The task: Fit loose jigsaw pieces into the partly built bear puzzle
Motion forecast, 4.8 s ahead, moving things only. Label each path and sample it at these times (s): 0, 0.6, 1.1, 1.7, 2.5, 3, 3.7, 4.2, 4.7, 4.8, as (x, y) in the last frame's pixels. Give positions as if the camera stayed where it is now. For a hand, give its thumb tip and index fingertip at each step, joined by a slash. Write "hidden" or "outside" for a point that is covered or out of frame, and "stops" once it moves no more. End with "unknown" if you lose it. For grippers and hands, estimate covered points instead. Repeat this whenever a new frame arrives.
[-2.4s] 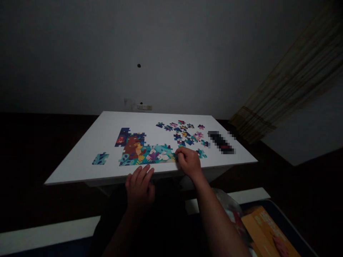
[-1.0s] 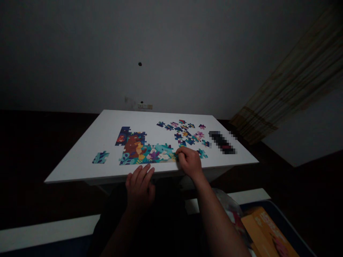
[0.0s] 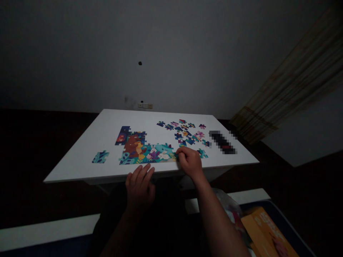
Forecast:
right hand: (181, 153)/(176, 155) (181, 153)/(176, 156) (182, 153)/(176, 156) (182, 153)/(176, 156) (183, 152)/(177, 153) (192, 149)/(186, 149) (193, 150)/(188, 150) (186, 144)/(184, 139) (181, 147)/(178, 145) (181, 148)/(177, 145)

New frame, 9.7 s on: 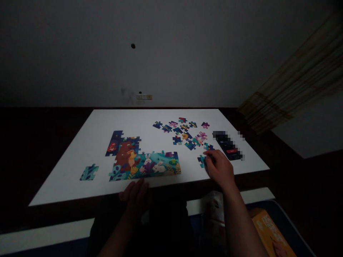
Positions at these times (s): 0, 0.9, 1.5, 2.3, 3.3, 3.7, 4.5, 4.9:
right hand: (208, 157)/(205, 154) (206, 156)/(205, 157) (208, 156)/(207, 160) (213, 160)/(213, 166) stops

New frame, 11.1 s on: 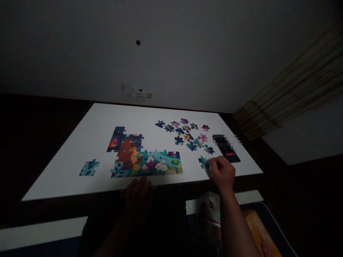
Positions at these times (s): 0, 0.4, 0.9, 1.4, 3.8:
right hand: (213, 160)/(212, 166) (213, 160)/(212, 166) (213, 160)/(212, 166) (213, 160)/(211, 165) (192, 169)/(187, 165)

